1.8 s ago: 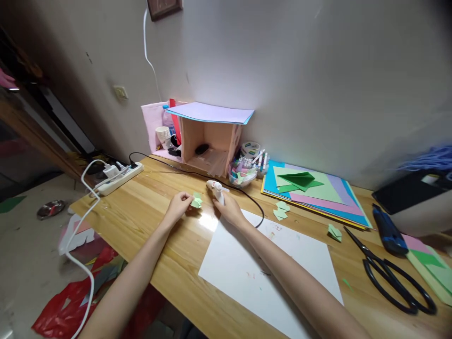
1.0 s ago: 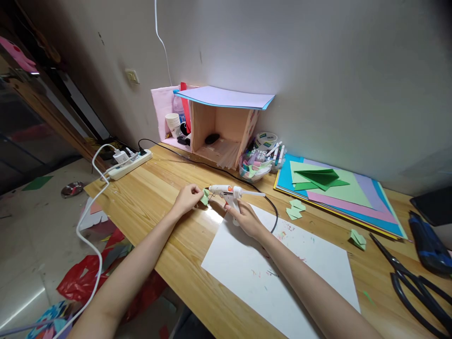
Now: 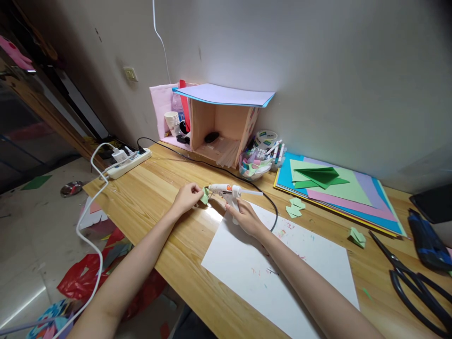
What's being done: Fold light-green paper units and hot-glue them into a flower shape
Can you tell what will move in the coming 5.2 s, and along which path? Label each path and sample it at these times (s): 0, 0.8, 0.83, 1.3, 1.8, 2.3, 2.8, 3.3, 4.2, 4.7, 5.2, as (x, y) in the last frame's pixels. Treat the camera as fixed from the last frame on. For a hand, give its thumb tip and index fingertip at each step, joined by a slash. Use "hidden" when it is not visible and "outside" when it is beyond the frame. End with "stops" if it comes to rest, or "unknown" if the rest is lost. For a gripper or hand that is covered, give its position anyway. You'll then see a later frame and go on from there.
white hot glue gun: (230, 191) (230, 191) (230, 191) (230, 191) (229, 180) (224, 179) stops
light-green folded paper unit: (206, 196) (204, 196) (204, 196) (203, 194) (204, 191) (209, 192) (218, 200) (220, 203) (222, 200) stops
left hand: (202, 193)/(200, 196) (200, 193)/(199, 195) (199, 192)/(199, 195) (199, 191)/(199, 193) (201, 188)/(200, 190) (208, 190)/(205, 193) (217, 199)/(214, 199) (218, 196)/(217, 203) (221, 207)/(225, 212) (220, 203)/(225, 207) (219, 203)/(224, 206)
right hand: (227, 204)/(220, 199) (227, 203)/(221, 202) (226, 203)/(221, 202) (227, 204)/(222, 203) (227, 192)/(225, 192) (234, 193)/(237, 187) (226, 199)/(224, 198) (227, 200)/(225, 200) (232, 203)/(224, 198) (229, 205)/(222, 200) (228, 204)/(222, 203)

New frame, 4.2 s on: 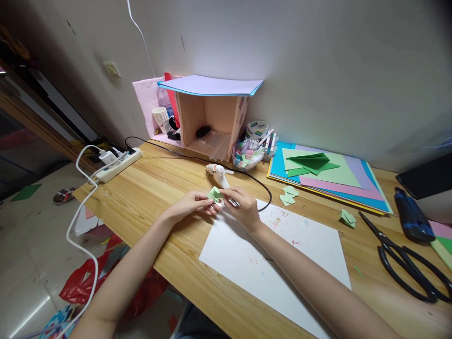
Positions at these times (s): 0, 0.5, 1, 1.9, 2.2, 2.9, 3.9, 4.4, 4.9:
left hand: (215, 202)/(220, 206) (214, 198)/(220, 201) (213, 198)/(218, 201) (213, 204)/(220, 211) (213, 202)/(219, 209) (213, 194)/(214, 203) (214, 202)/(212, 205) (215, 203)/(212, 206) (211, 191)/(210, 192)
right hand: (225, 197)/(218, 193) (223, 199)/(216, 195) (222, 199)/(216, 198) (217, 200)/(219, 202) (218, 199)/(219, 202) (218, 198)/(221, 203) (219, 198)/(220, 202) (220, 199)/(221, 201) (223, 196)/(225, 199)

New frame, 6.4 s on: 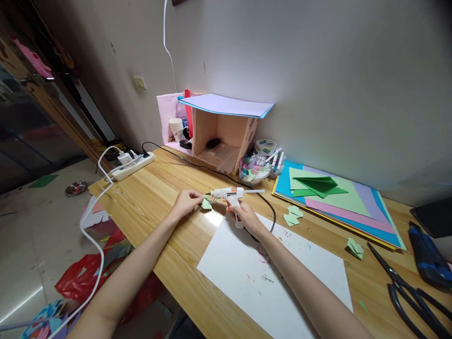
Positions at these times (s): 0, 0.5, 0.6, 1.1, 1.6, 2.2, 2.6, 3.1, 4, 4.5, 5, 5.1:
white hot glue gun: (231, 196) (231, 196) (231, 196) (231, 196) (232, 195) (234, 194) (227, 177) (222, 180) stops
light-green folded paper unit: (206, 202) (207, 203) (207, 203) (207, 203) (206, 202) (205, 200) (204, 197) (209, 195) (216, 198) (215, 200) stops
left hand: (203, 199)/(204, 201) (204, 200)/(204, 202) (204, 200)/(205, 202) (204, 200)/(204, 202) (203, 199)/(204, 201) (203, 198)/(203, 199) (205, 195)/(202, 196) (208, 193)/(205, 193) (209, 192)/(213, 195) (213, 196)/(215, 198) stops
right hand: (230, 206)/(228, 213) (230, 207)/(234, 218) (230, 206)/(235, 218) (230, 206)/(234, 218) (231, 206)/(235, 219) (231, 203)/(230, 211) (223, 189)/(223, 189) (226, 199)/(225, 199) (220, 202)/(220, 209) stops

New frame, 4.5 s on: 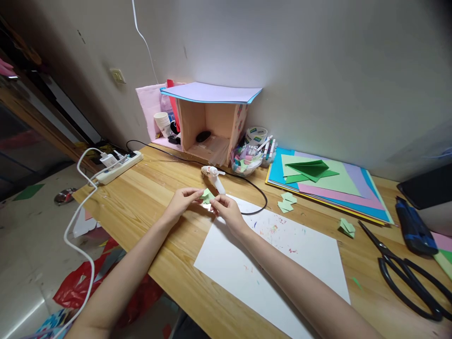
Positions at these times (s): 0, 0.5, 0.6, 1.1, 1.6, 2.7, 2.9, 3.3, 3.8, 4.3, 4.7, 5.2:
left hand: (204, 192)/(207, 193) (206, 193)/(207, 196) (206, 192)/(207, 196) (208, 193)/(207, 194) (208, 196)/(208, 195) (211, 200)/(210, 201) stops

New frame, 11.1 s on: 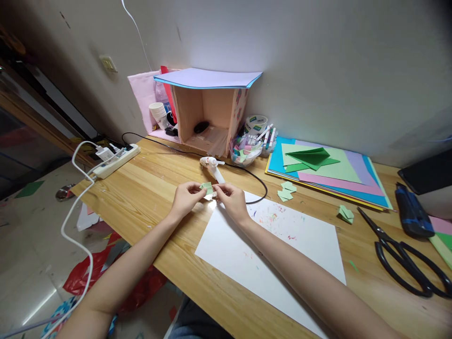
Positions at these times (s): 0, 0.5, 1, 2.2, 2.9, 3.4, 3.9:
light-green folded paper unit: (208, 189) (207, 189) (211, 191) (217, 195) (295, 208) (302, 196) (302, 196)
light-green folded paper unit: (346, 214) (346, 214) (346, 214) (346, 214) (346, 214) (345, 209) (343, 205)
left hand: (209, 189)/(207, 190) (208, 189)/(206, 190) (211, 193)/(210, 193) (217, 196)/(217, 197) (283, 218)/(281, 213) (275, 213)/(276, 212) (274, 212)/(275, 211)
right hand: (216, 187)/(212, 187) (216, 186)/(216, 189) (224, 182)/(221, 191) (251, 147)/(247, 150) (301, 205)/(295, 202) (339, 200)/(336, 191) (342, 206)/(339, 203)

